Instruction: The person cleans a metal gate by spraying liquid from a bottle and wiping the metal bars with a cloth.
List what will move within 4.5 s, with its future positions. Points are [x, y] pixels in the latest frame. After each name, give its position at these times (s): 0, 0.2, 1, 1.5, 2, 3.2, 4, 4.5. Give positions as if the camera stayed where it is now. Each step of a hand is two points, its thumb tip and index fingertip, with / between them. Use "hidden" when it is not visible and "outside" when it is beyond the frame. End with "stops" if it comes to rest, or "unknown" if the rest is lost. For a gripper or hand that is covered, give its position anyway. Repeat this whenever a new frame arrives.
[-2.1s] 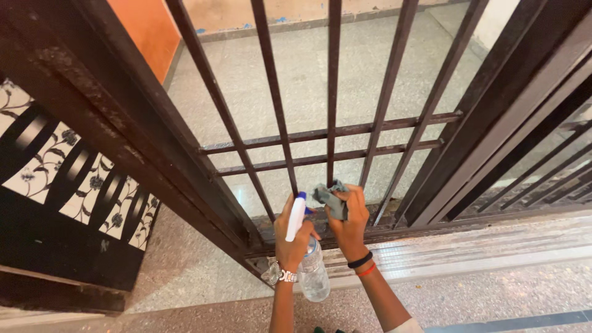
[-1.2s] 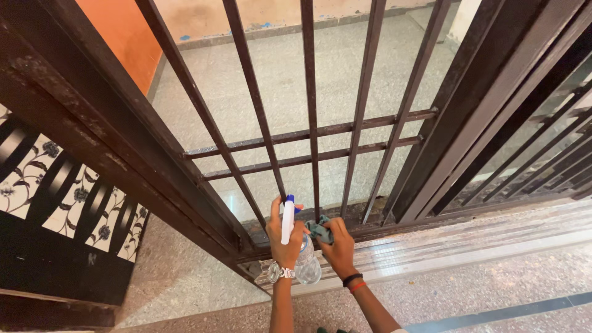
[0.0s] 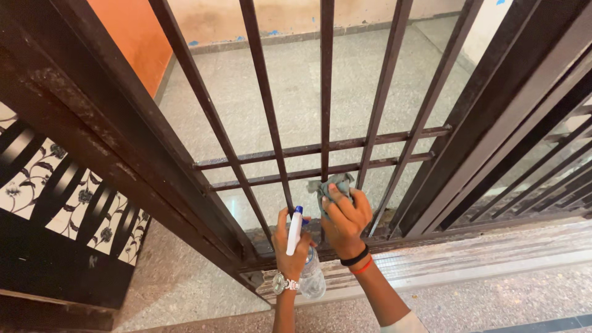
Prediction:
grey-green cloth: [333, 191] [332, 193] [334, 220] [326, 238] [335, 210] [335, 197] [354, 226] [365, 232]
right hand: [324, 201]/[327, 199] [324, 210]/[326, 204] [323, 232]/[326, 228] [326, 240]/[331, 239] [350, 217]/[355, 191] [320, 191]/[322, 197] [366, 218]/[357, 220] [379, 242]/[364, 213]

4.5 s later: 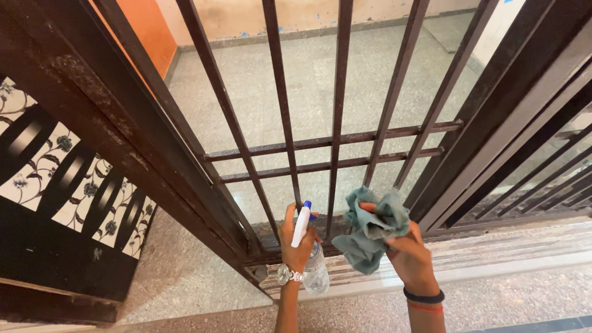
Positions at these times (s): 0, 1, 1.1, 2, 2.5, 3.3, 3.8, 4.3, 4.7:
grey-green cloth: [372, 227] [351, 196] [342, 180] [329, 185] [326, 211] [326, 232] [329, 241] [338, 194] [334, 187]
right hand: [386, 237]/[371, 208] [357, 196]/[365, 187] [354, 190]/[353, 183] [323, 190]/[337, 183] [323, 215]/[328, 210] [325, 238]/[330, 229] [332, 242]/[335, 231] [328, 191]/[353, 175] [327, 179]/[338, 174]

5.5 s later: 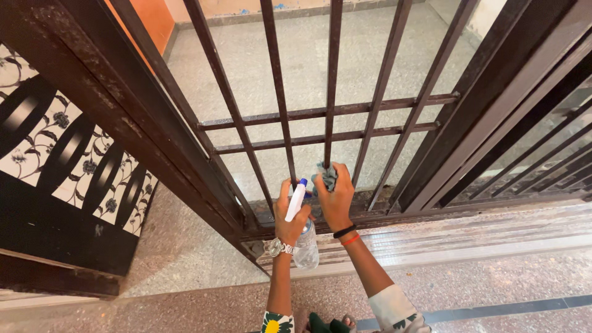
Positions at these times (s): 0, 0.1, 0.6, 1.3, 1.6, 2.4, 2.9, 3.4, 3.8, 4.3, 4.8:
grey-green cloth: [325, 178] [325, 180] [321, 202] [321, 213] [333, 207] [324, 161] [324, 182] [322, 198] [322, 206] [322, 209] [332, 191]
right hand: [318, 173]/[328, 166] [318, 178]/[327, 169] [318, 197]/[326, 190] [319, 210]/[326, 202] [325, 200]/[334, 193] [319, 154]/[332, 147] [319, 176]/[327, 171] [318, 194]/[325, 187] [318, 204]/[324, 197] [318, 209]/[323, 201] [331, 187]/[340, 179]

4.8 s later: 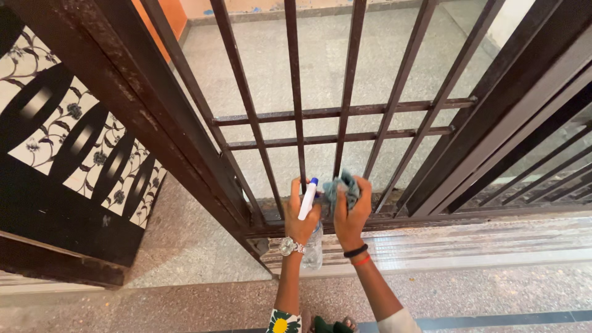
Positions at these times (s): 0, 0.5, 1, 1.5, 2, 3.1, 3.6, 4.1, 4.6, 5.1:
grey-green cloth: [341, 190] [337, 159] [333, 181] [329, 202] [329, 208] [339, 168] [334, 165] [330, 200] [329, 213] [329, 213]
right hand: [340, 185]/[350, 178] [332, 152]/[342, 147] [328, 175]/[337, 173] [325, 200]/[331, 196] [325, 206]/[331, 203] [331, 163]/[347, 154] [329, 162]/[339, 152] [327, 197]/[334, 192] [325, 214]/[332, 206] [327, 216]/[333, 206]

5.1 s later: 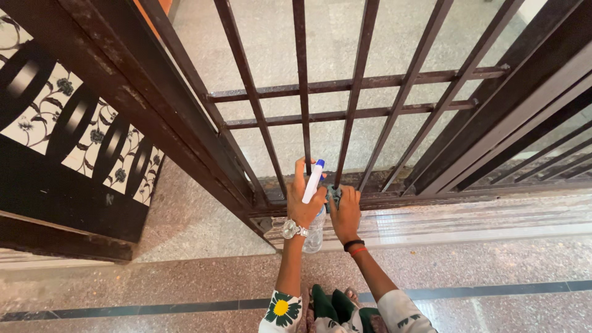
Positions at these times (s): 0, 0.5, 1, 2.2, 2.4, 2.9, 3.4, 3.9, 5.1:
grey-green cloth: [333, 194] [350, 174] [341, 142] [333, 180] [333, 185] [333, 188] [337, 194] [347, 142] [336, 162]
right hand: [331, 198]/[337, 187] [342, 170]/[351, 161] [337, 138]/[351, 130] [330, 178]/[338, 173] [329, 184]/[337, 179] [329, 189]/[337, 184] [333, 195]/[342, 186] [344, 137]/[361, 125] [333, 158]/[342, 151]

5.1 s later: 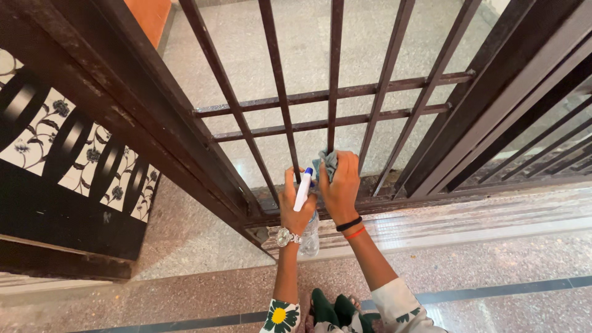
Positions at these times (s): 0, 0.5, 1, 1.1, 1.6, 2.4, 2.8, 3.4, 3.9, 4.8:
grey-green cloth: [326, 166] [327, 181] [326, 192] [326, 194] [325, 196] [336, 157] [325, 143] [327, 169] [325, 182] [327, 196]
right hand: [323, 162]/[331, 155] [323, 180]/[329, 173] [324, 193]/[330, 187] [323, 196]/[329, 188] [323, 200]/[329, 191] [332, 156]/[347, 144] [324, 141]/[335, 133] [323, 166]/[333, 160] [322, 180]/[331, 174] [323, 197]/[331, 191]

